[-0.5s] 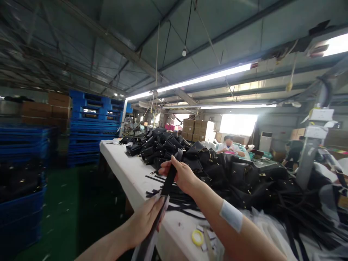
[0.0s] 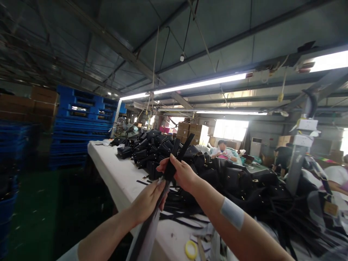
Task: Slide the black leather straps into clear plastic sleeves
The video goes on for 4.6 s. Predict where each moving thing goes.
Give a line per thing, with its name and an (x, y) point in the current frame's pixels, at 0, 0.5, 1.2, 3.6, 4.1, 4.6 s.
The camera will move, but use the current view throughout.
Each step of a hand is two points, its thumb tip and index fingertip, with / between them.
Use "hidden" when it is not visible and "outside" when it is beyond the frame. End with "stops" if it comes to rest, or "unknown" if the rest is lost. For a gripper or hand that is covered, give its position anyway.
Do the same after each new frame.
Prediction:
black leather strap pair: (160, 194) (158, 204) (152, 213) outside outside outside
clear plastic sleeve: (147, 232) (148, 227) (150, 220) outside outside outside
left hand: (168, 180)/(168, 195) (169, 174)/(170, 188) (175, 160)/(174, 172) unknown
right hand: (172, 152)/(162, 163) (181, 136)/(173, 141) (168, 139)/(162, 150) outside outside outside

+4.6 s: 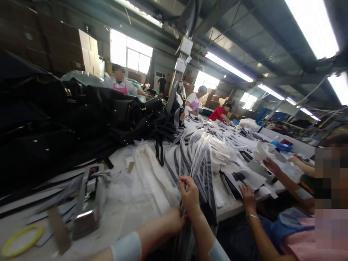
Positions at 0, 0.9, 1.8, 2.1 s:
left hand: (190, 218)/(190, 216) (36, 257)/(42, 248) (30, 243)/(34, 233) (109, 234)/(113, 223)
right hand: (182, 182)/(179, 181) (143, 221)/(142, 222) (150, 222)/(149, 223) (160, 223)/(161, 230)

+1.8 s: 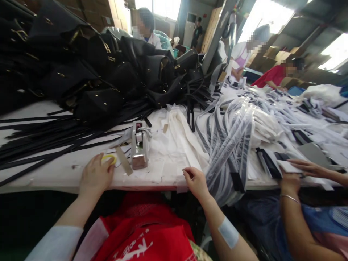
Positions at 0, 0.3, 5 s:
left hand: (112, 163)/(112, 158) (156, 172)/(158, 166) unknown
right hand: (185, 173)/(183, 173) (191, 175)/(192, 180) outside

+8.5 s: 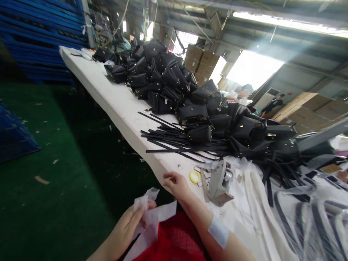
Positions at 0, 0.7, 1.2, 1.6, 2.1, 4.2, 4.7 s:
clear plastic sleeve: (142, 207) (120, 228) outside outside outside (129, 219) outside
flat whitish plastic sleeve: (159, 214) (146, 235) outside outside outside (143, 239) outside
black leather strap: (171, 152) (159, 171) (162, 184) (163, 186) (166, 172) (164, 167) (166, 173)
black leather strap: hidden hidden hidden hidden hidden (179, 141) (191, 171)
left hand: (143, 206)/(153, 206) (132, 218)/(141, 219) (126, 253)/(139, 257) (124, 257)/outside (134, 241)/(149, 241) (137, 211)/(143, 219) (137, 227)/(149, 228)
right hand: (164, 180)/(162, 176) (165, 161)/(157, 155) (171, 170)/(159, 162) (171, 175)/(156, 169) (161, 191)/(145, 187) (179, 138)/(177, 140) (188, 168)/(182, 174)

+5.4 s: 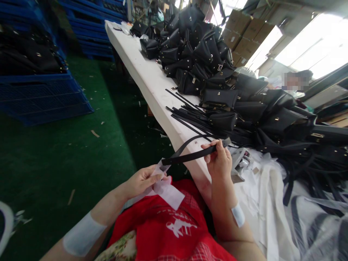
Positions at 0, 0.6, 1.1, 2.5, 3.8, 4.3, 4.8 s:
clear plastic sleeve: (142, 192) (144, 193) (146, 195) (138, 195) hidden hidden (148, 182)
flat whitish plastic sleeve: (169, 194) (171, 194) (175, 196) (168, 185) (171, 167) (164, 160) (156, 187)
black leather strap: (188, 143) (187, 143) (190, 143) (189, 142) (184, 150) (170, 151) (176, 151)
black leather strap: (212, 149) (212, 153) (197, 152) (190, 153) (185, 151) (171, 152) (178, 154)
left hand: (163, 175)/(167, 180) (163, 175)/(169, 179) (166, 175)/(173, 182) (167, 165)/(169, 166) unknown
right hand: (220, 141)/(212, 145) (218, 144)/(212, 149) (194, 149)/(189, 154) (187, 161)/(180, 158) (177, 146)/(175, 155) (158, 154)/(158, 161) (162, 155)/(162, 162)

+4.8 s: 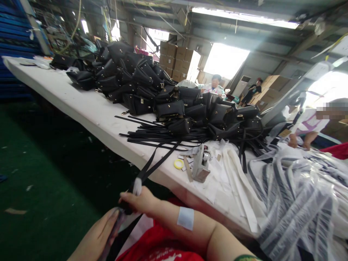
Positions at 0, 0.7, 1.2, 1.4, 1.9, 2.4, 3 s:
clear plastic sleeve: (110, 236) (101, 246) (67, 255) (52, 251) (81, 238) (88, 233) (68, 246)
flat whitish plastic sleeve: (124, 236) (128, 201) (112, 194) (105, 206) (117, 201) (141, 181) (157, 194)
black leather strap: (139, 178) (134, 171) (109, 147) (97, 152) (115, 161) (117, 173) (81, 206)
black leather strap: (142, 180) (136, 171) (115, 148) (103, 153) (120, 161) (120, 174) (88, 205)
left hand: (119, 210)/(125, 212) (129, 186)/(132, 196) (101, 153)/(113, 173) (80, 128)/(110, 149) (126, 117)/(138, 145) unknown
right hand: (122, 192)/(126, 199) (134, 138)/(137, 141) (115, 63)/(124, 92) (63, 95)/(92, 118) (123, 11)/(146, 74) unknown

